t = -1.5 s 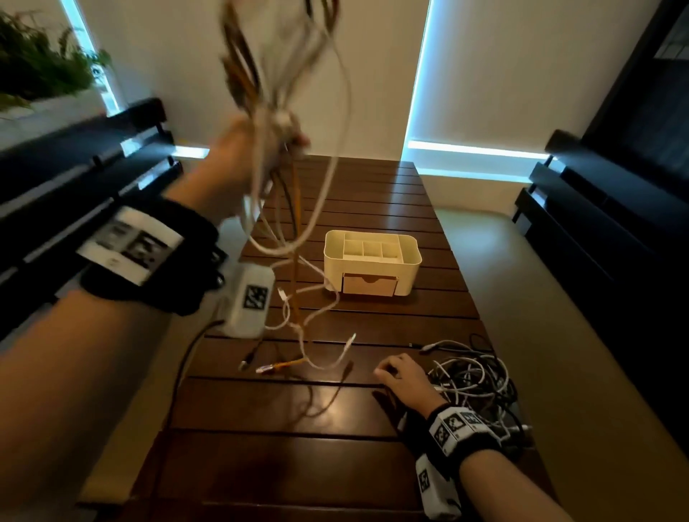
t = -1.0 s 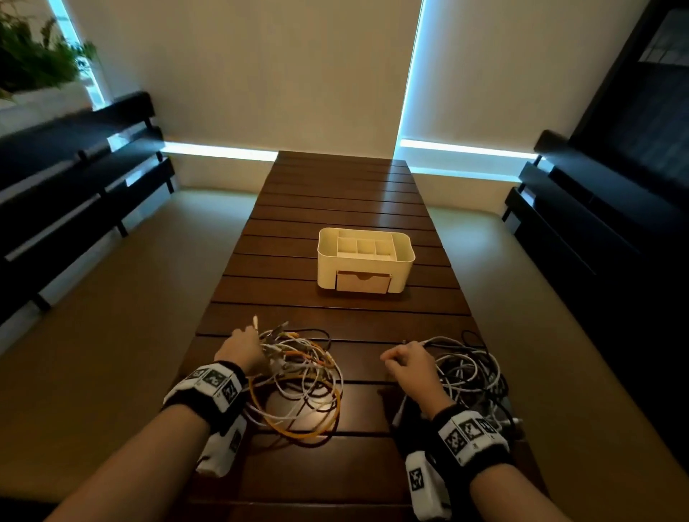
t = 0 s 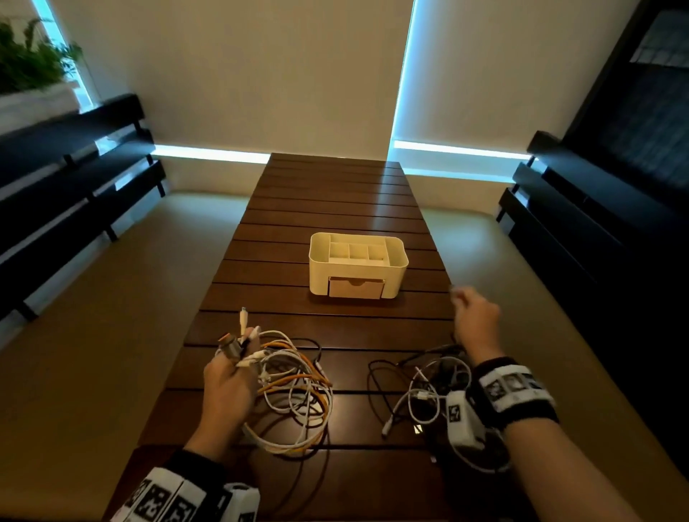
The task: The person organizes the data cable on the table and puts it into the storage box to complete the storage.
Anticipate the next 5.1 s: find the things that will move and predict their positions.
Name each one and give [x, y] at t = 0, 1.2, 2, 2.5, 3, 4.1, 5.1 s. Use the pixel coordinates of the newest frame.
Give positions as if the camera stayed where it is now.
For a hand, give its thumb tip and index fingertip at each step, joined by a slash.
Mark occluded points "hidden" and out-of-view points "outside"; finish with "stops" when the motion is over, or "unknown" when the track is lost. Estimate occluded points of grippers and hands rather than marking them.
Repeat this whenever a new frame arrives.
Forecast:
bundle of white, orange and dark cables: [285, 385] [273, 395] [285, 391] [291, 402] [246, 368] [250, 377] [279, 381]
light grey cable: [436, 387] [415, 400] [368, 395] [360, 363] [332, 333] [335, 328] hidden
thin black cable: [393, 377] [393, 377] [393, 377] [393, 377] [393, 377] [393, 377] [395, 363]
left hand: [254, 337]/[264, 355] [303, 322]/[349, 326] [230, 295]/[258, 325] [347, 349]/[353, 353] [154, 260]/[173, 287] [217, 262]/[223, 281] [250, 312]/[263, 327]
right hand: [458, 294]/[453, 296] [314, 344]/[311, 340] [358, 389]/[353, 402] [350, 359]/[345, 362] [415, 369]/[414, 385] [425, 365]/[425, 382] [377, 398]/[379, 393]

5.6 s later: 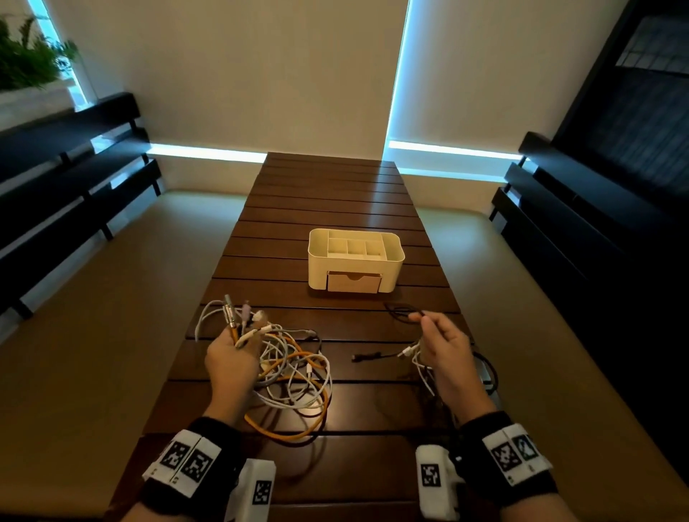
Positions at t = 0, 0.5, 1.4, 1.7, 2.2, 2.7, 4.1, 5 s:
bundle of white, orange and dark cables: [282, 371] [291, 380] [277, 366] [274, 370] [282, 365] [283, 366] [247, 349] [283, 346]
dark grey cable: [388, 356] [388, 356] [388, 356] [386, 359] hidden hidden [430, 333] hidden
thin black cable: [409, 317] [362, 326] [457, 340] stops
left hand: [260, 317]/[260, 316] [320, 320]/[333, 348] [232, 314]/[244, 330] [238, 321]/[250, 337] [324, 292]/[336, 284] [327, 298]/[335, 287] [217, 255]/[206, 263] [271, 239]/[287, 258]
right hand: [424, 318]/[409, 317] [378, 324]/[360, 314] [358, 331]/[340, 317] [361, 359]/[351, 352] [349, 302]/[338, 275] [333, 311]/[355, 300] [423, 313]/[417, 315] [395, 340]/[397, 350]

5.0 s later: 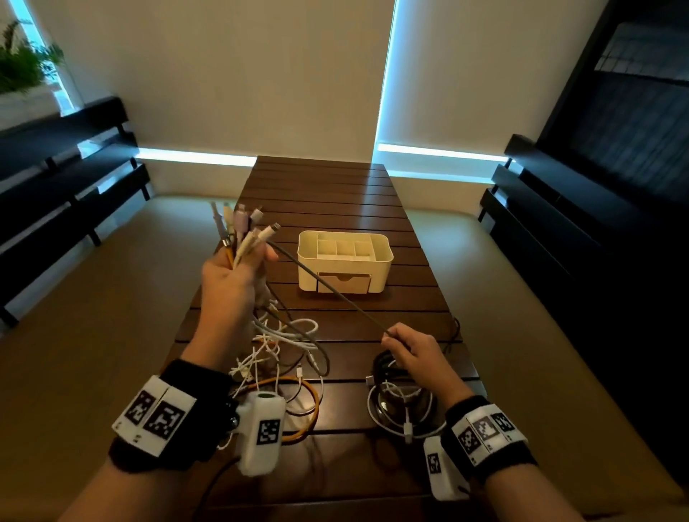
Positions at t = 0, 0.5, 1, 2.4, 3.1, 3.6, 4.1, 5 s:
bundle of white, orange and dark cables: [269, 344] [225, 326] [217, 337] [251, 367] [268, 376] [273, 376] [266, 370] [277, 363]
dark grey cable: [344, 298] [328, 322] [321, 330] hidden hidden hidden hidden hidden
white USB cable: [401, 407] [401, 407] [401, 407] [402, 407] [409, 361] [423, 352] [389, 393] [404, 325]
thick black cable: [401, 390] [401, 390] [401, 390] [401, 390] [402, 352] [341, 410] stops
left hand: [256, 239]/[272, 258] [88, 199]/[106, 224] [81, 198]/[109, 223] [219, 315]/[211, 303] [266, 303]/[281, 327] [293, 313]/[303, 310] [352, 344]/[363, 350] [331, 286]/[339, 278]
right hand: [382, 338]/[384, 347] [396, 361]/[399, 373] [390, 317]/[385, 317] [423, 383]/[430, 397] [441, 307]/[434, 312] [448, 293]/[451, 263] [366, 355]/[352, 363] [451, 322]/[448, 325]

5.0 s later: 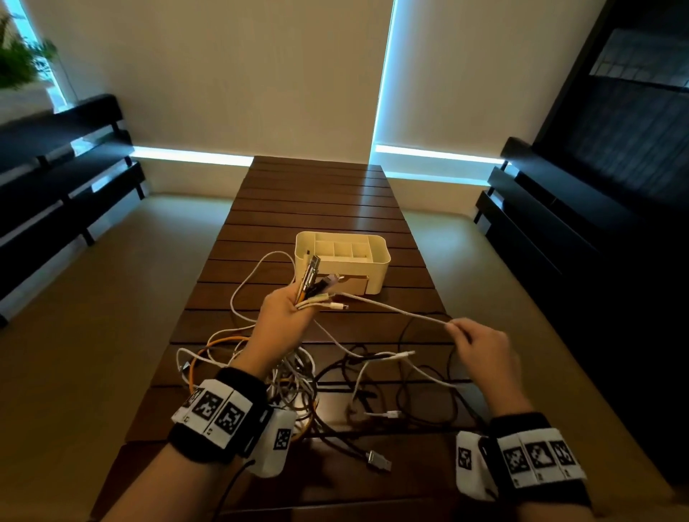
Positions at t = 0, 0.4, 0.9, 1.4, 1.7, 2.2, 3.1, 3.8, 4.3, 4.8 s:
bundle of white, orange and dark cables: [274, 366] [283, 367] [277, 370] [274, 373] [272, 372] [273, 374] [258, 368] [278, 381] [230, 348] [219, 352]
white USB cable: [404, 328] [371, 346] [445, 311] [371, 350] [358, 393] [367, 356] [331, 361] [356, 359] [336, 319] [285, 339]
left hand: [330, 288]/[338, 280] [341, 289]/[352, 290] [321, 317]/[326, 324] [334, 321]/[350, 312] [333, 328]/[334, 334] [297, 297]/[317, 289] [224, 266]/[248, 290] [346, 330]/[347, 335] [110, 238]/[139, 258] [44, 237]/[81, 254]
right hand: [449, 324]/[446, 327] [356, 316]/[357, 305] [504, 255]/[489, 279] [381, 296]/[361, 260] [334, 317]/[325, 284] [357, 305]/[343, 324] [327, 360]/[332, 374] [343, 306]/[343, 319] [397, 347]/[407, 365] [353, 390]/[355, 411]

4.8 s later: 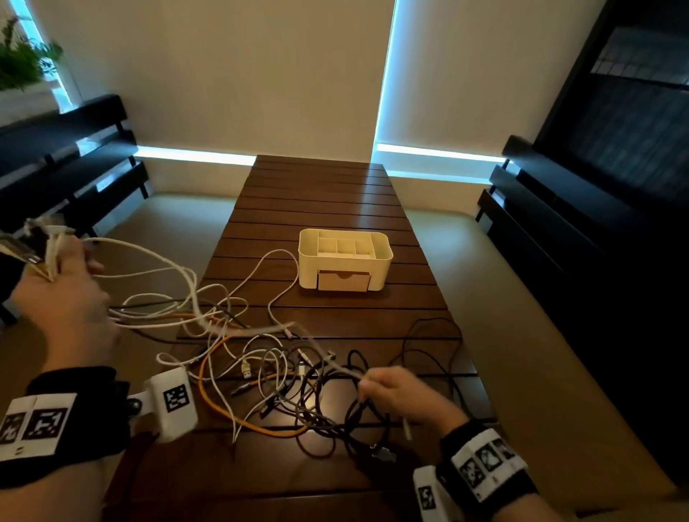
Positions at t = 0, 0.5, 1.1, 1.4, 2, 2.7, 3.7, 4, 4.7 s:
bundle of white, orange and dark cables: [226, 344] [245, 360] [253, 362] [257, 361] [272, 361] [291, 369] [287, 374] [261, 353] [233, 353]
white USB cable: [291, 332] [306, 396] [285, 452] [286, 453] [292, 456] hidden hidden hidden hidden
thick black cable: [344, 407] [344, 407] [344, 407] [346, 405] [409, 337] [324, 341] [340, 382] [313, 320] [285, 236]
left hand: [60, 231]/[94, 248] [188, 293]/[190, 277] [205, 279]/[216, 268] [207, 274]/[222, 270] [249, 279]/[270, 285] [319, 289]/[331, 305] [323, 324]/[319, 333] [228, 243]/[229, 251] [124, 223]/[149, 233]
right hand: [357, 382]/[359, 402] [331, 373]/[331, 375] [376, 440]/[393, 440] [381, 444]/[389, 435] [542, 233]/[533, 230] [321, 295]/[341, 300] [323, 307]/[323, 317] [321, 348]/[313, 347] [366, 278]/[369, 288]

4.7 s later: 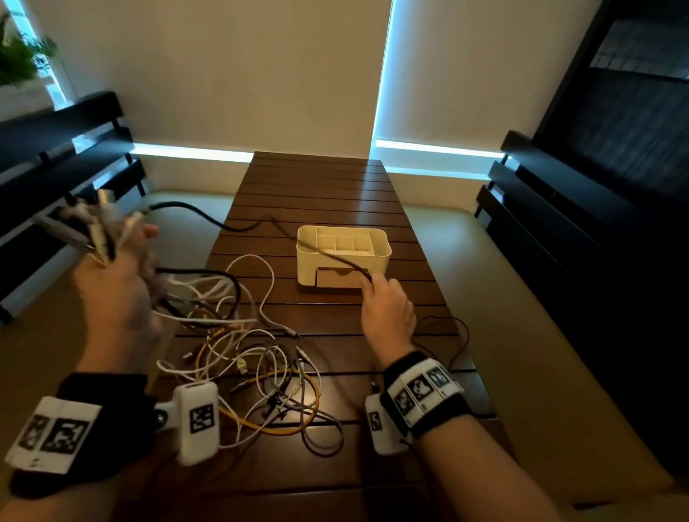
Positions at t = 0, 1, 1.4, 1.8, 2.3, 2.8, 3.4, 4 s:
bundle of white, orange and dark cables: [231, 350] [268, 361] [284, 361] [291, 355] [291, 353] [314, 326] [316, 252] [350, 166]
thick black cable: [280, 231] [315, 380] [321, 377] hidden hidden hidden hidden hidden
thin black cable: [444, 339] [444, 339] [424, 365] [329, 338] [332, 358] hidden hidden hidden
left hand: [119, 220]/[144, 230] [250, 288]/[239, 281] [286, 288]/[296, 290] [307, 277]/[325, 282] [325, 262]/[327, 270] [353, 209]/[364, 226] outside outside
right hand: [364, 274]/[367, 285] [481, 414]/[453, 410] [399, 338]/[398, 327] [302, 285]/[307, 283] [306, 299]/[319, 263] [307, 278]/[302, 252] [316, 197]/[315, 197] [384, 245]/[391, 246]

